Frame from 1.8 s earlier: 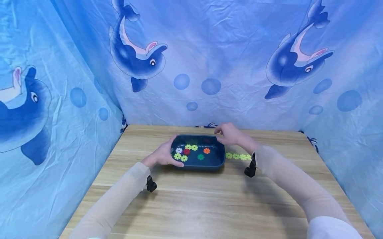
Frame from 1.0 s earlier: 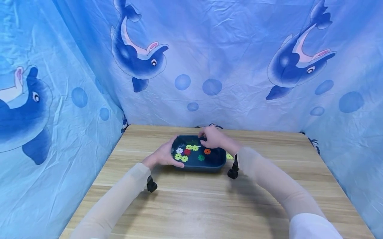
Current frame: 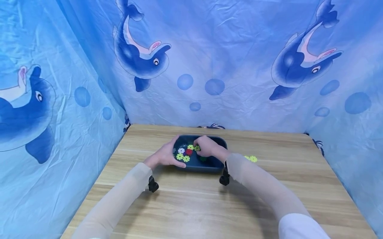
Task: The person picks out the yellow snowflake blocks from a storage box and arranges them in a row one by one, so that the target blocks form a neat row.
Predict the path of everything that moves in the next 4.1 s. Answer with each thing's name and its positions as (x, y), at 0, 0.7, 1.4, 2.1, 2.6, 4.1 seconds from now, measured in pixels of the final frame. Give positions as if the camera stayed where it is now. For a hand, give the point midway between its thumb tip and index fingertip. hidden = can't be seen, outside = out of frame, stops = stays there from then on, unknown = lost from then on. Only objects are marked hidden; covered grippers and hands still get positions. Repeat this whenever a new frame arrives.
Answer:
yellow snowflake block: (197, 148) (199, 151) (209, 140) (232, 128) (245, 130) (262, 149)
right hand: (191, 151) (193, 155) (203, 142) (226, 130) (240, 132) (259, 151)

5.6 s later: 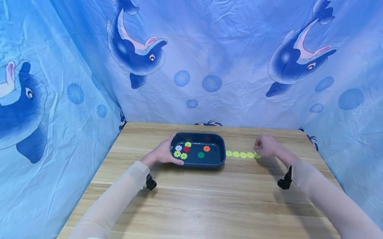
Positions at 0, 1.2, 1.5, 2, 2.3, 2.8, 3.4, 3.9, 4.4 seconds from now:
right hand: (253, 149) (224, 130) (215, 130) (201, 133) (192, 139) (183, 150) (180, 157) stops

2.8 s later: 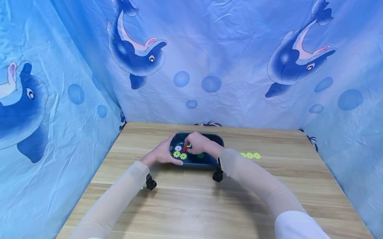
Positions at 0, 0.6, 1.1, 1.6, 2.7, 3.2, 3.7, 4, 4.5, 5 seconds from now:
yellow snowflake block: (183, 156) (182, 156) (184, 157) (185, 158) (199, 141) (214, 134) (228, 133) (237, 133) (248, 137) (258, 142)
right hand: (182, 150) (180, 157) (182, 160) (179, 160) (192, 143) (208, 136) (223, 136) (232, 136) (244, 139) (255, 144)

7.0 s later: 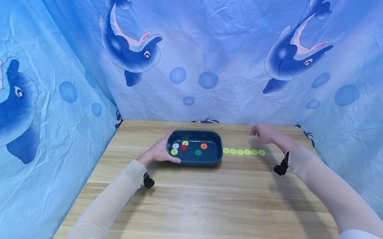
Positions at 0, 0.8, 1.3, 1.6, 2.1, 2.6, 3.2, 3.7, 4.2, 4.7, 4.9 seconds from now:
yellow snowflake block: (174, 151) (174, 151) (174, 151) (174, 151) (174, 151) (174, 151) (173, 153) (173, 153) (185, 140) (209, 128) (216, 128)
right hand: (250, 138) (220, 129) (202, 127) (193, 129) (180, 136) (171, 148) (169, 155) (170, 155) (180, 142) (205, 129) (211, 129)

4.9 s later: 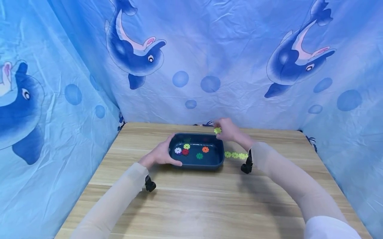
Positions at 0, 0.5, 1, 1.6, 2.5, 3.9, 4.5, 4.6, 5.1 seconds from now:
yellow snowflake block: (218, 131) (234, 132) (251, 136) (265, 143) (270, 157) hidden hidden hidden (271, 158)
right hand: (213, 132) (231, 134) (247, 138) (262, 145) (268, 159) (236, 132) (209, 131) (205, 132) (191, 137)

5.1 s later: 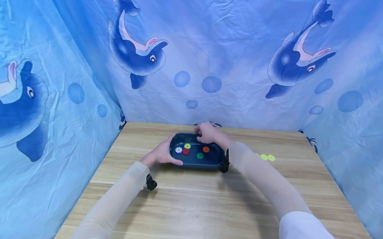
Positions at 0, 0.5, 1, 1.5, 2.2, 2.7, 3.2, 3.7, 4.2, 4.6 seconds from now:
yellow snowflake block: (187, 146) (187, 146) (187, 146) (191, 149) (194, 149) (198, 138) (212, 133) (227, 131) (239, 134) (248, 137)
right hand: (192, 137) (185, 143) (183, 149) (187, 151) (188, 151) (193, 141) (206, 135) (221, 133) (234, 136) (243, 139)

